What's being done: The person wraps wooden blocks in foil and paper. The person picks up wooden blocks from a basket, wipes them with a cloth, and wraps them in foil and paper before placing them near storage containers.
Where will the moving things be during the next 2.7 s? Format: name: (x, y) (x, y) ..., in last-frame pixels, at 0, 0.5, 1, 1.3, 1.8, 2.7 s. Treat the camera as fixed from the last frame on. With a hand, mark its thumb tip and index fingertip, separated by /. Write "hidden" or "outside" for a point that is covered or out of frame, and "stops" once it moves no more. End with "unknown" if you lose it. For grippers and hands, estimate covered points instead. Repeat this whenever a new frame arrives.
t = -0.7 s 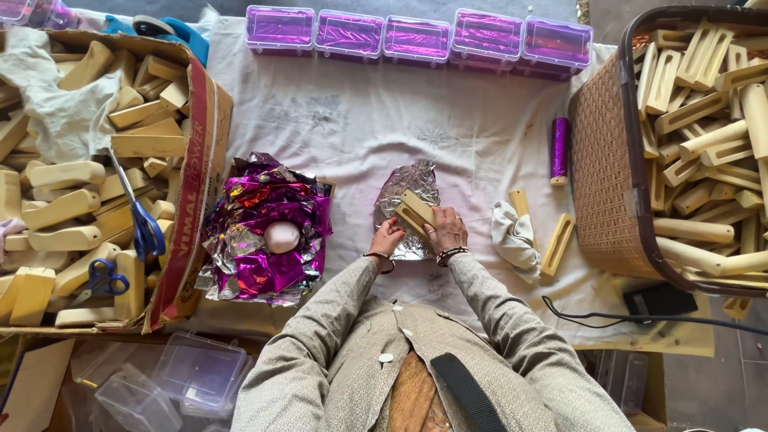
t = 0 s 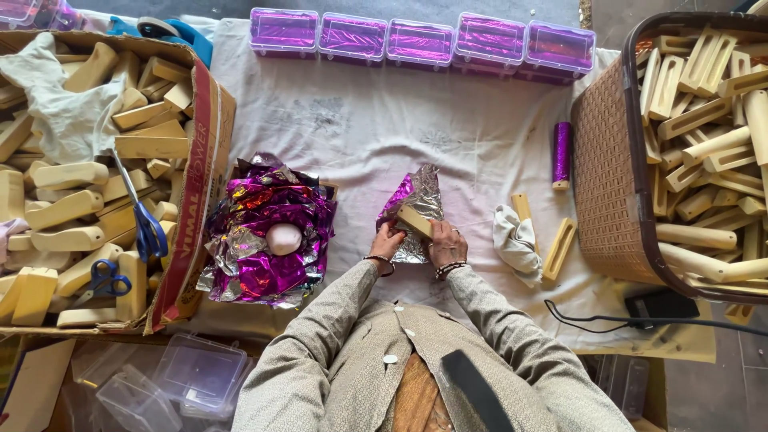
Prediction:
pale wooden block pair: (418, 222) (454, 218) (409, 220) (412, 217) (406, 241) (412, 245)
left hand: (403, 231)/(399, 219) (398, 224)/(402, 222) (399, 226)/(403, 226) (409, 263)/(413, 250) (391, 254)/(394, 230) (394, 255)/(395, 250)
right hand: (436, 240)/(435, 218) (439, 225)/(448, 211) (430, 234)/(428, 216) (431, 234)/(428, 216) (420, 251)/(415, 233) (430, 235)/(434, 213)

